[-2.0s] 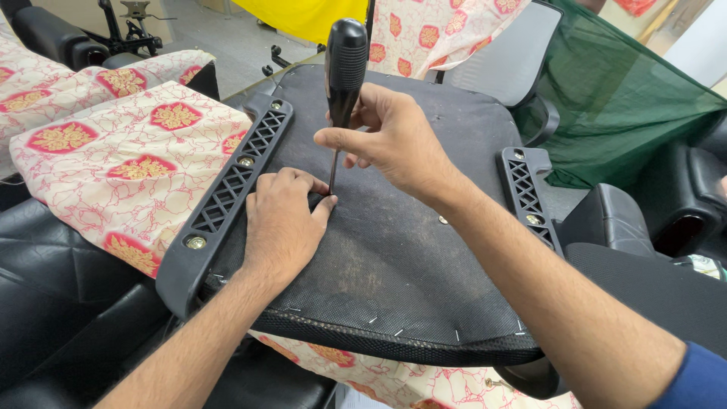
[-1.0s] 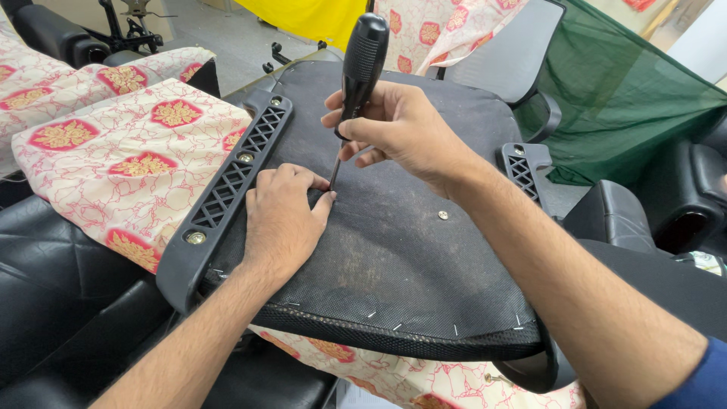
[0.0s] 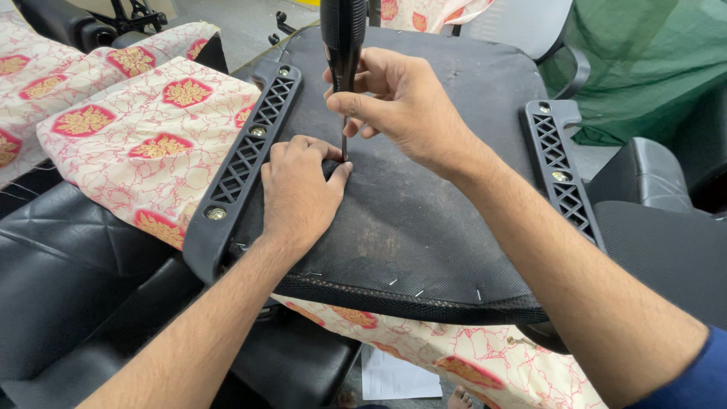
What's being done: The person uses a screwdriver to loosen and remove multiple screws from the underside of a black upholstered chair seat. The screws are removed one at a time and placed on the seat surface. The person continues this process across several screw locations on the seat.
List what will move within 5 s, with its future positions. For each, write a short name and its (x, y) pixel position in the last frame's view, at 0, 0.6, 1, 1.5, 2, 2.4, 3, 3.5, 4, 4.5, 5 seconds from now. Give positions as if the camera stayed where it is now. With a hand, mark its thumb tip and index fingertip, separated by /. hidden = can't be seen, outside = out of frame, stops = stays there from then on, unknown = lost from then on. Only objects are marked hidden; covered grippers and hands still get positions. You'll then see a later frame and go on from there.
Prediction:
black-handled screwdriver: (343, 66) (371, 69) (364, 67) (348, 66) (341, 62) (349, 57) (354, 61) (521, 83) (542, 85) (522, 94) (559, 76)
left hand: (349, 170)/(336, 162) (350, 168)/(337, 160) (348, 168)/(335, 163) (348, 168)/(334, 161) (348, 169)/(336, 161) (348, 168)/(336, 160) (347, 171)/(337, 162) (351, 172)/(341, 161) (356, 177)/(346, 163) (458, 192)/(447, 180) (499, 150)/(498, 153)
right hand: (333, 103)/(330, 81) (359, 109)/(345, 78) (351, 108)/(342, 84) (325, 103)/(343, 81) (330, 99)/(339, 82) (333, 90)/(331, 67) (336, 96)/(354, 81) (499, 80)/(500, 83) (514, 93)/(521, 85) (480, 115)/(508, 91) (546, 103)/(543, 99)

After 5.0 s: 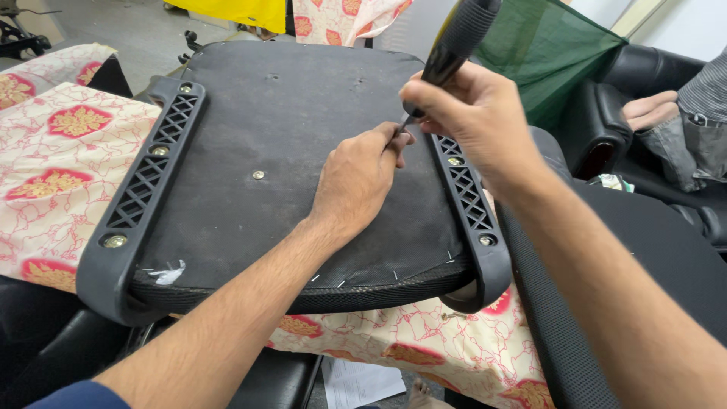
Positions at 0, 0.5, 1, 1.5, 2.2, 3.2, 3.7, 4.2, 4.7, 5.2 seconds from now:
black-handled screwdriver: (437, 70) (374, 123) (380, 140) (385, 147) (378, 147) (378, 147) (378, 147) (378, 147) (377, 151) (385, 159)
silver screw: hidden hidden hidden hidden (373, 131) (341, 122) (257, 123) (172, 124) (279, 111) (343, 62)
left hand: (398, 141)/(401, 144) (372, 148)/(371, 157) (377, 157)/(368, 167) (378, 165)/(371, 151) (367, 147)/(364, 142) (352, 127)/(338, 124) (232, 113)/(232, 114) (189, 127)/(171, 136) (289, 112)/(277, 116) (347, 65)/(338, 64)
right hand: (427, 94)/(428, 92) (488, 279)/(485, 259) (474, 284)/(481, 280) (523, 148)/(521, 150) (377, 136)/(370, 147) (374, 143)/(372, 143) (418, 126)/(421, 109) (430, 119)/(458, 88) (378, 132)/(383, 117) (380, 131)/(382, 104)

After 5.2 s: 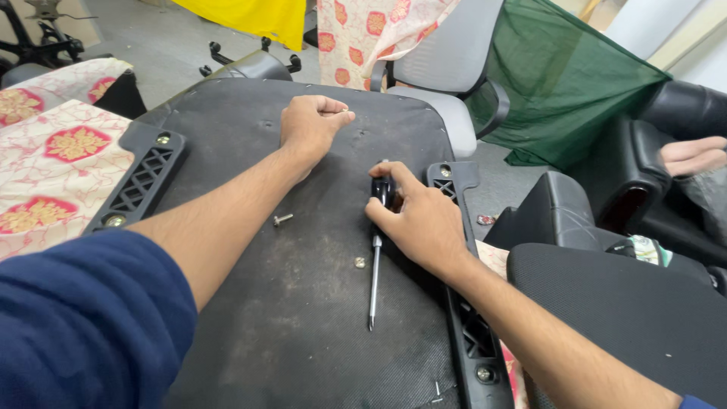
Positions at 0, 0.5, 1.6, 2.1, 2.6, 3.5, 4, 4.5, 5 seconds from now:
black-handled screwdriver: (377, 233) (429, 131) (394, 44) (391, 43) (387, 44) (415, 138) (418, 153) stops
silver screw: (344, 111) (364, 126) (365, 123) (364, 122) (364, 121) (353, 126) (353, 124) (360, 126) (354, 128)
left hand: (348, 116)/(340, 113) (366, 131)/(361, 121) (370, 127)/(363, 119) (370, 126)/(363, 118) (368, 125)/(364, 121) (364, 128)/(360, 128) stops
right hand: (372, 204)/(379, 170) (448, 101)/(443, 96) (398, 26)/outside (394, 21)/outside (385, 30)/(393, 14) (409, 145)/(415, 128) (411, 156)/(414, 144) stops

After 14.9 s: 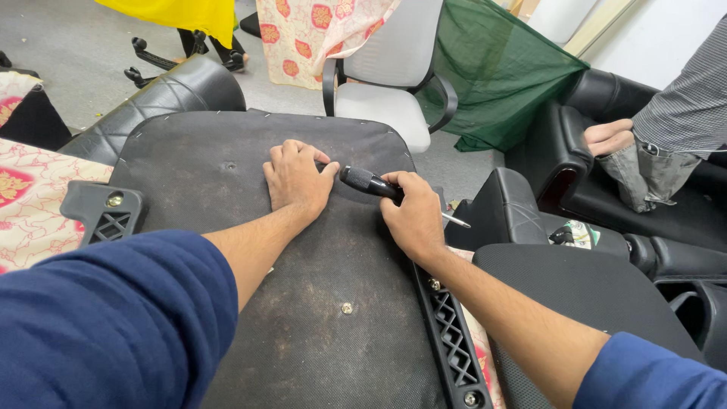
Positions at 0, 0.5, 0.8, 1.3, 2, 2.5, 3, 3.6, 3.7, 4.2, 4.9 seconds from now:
black-handled screwdriver: (393, 192) (392, 98) (370, 96) (360, 96) (349, 90) (361, 97) (340, 91) (403, 191) (398, 228) (391, 248) (353, 245)
silver screw: (270, 269) (270, 269) (270, 269) (270, 269) (270, 269) (270, 269) (270, 269) (270, 269) (270, 269) (251, 216) (228, 153)
left hand: (337, 167)/(325, 163) (330, 165)/(330, 162) (330, 163)/(329, 160) (336, 163)/(329, 158) (336, 162)/(327, 157) (335, 162)/(327, 156) (333, 161)/(325, 156) (271, 220)/(272, 206) (270, 249)/(265, 227) (236, 239)/(229, 237) (227, 159)/(225, 147)
right hand: (386, 194)/(384, 177) (377, 90)/(393, 81) (354, 94)/(369, 81) (345, 99)/(359, 79) (337, 112)/(337, 92) (335, 113)/(355, 105) (329, 105)/(336, 93) (390, 172)/(396, 185) (387, 206)/(390, 218) (376, 234)/(390, 245) (335, 248)/(350, 236)

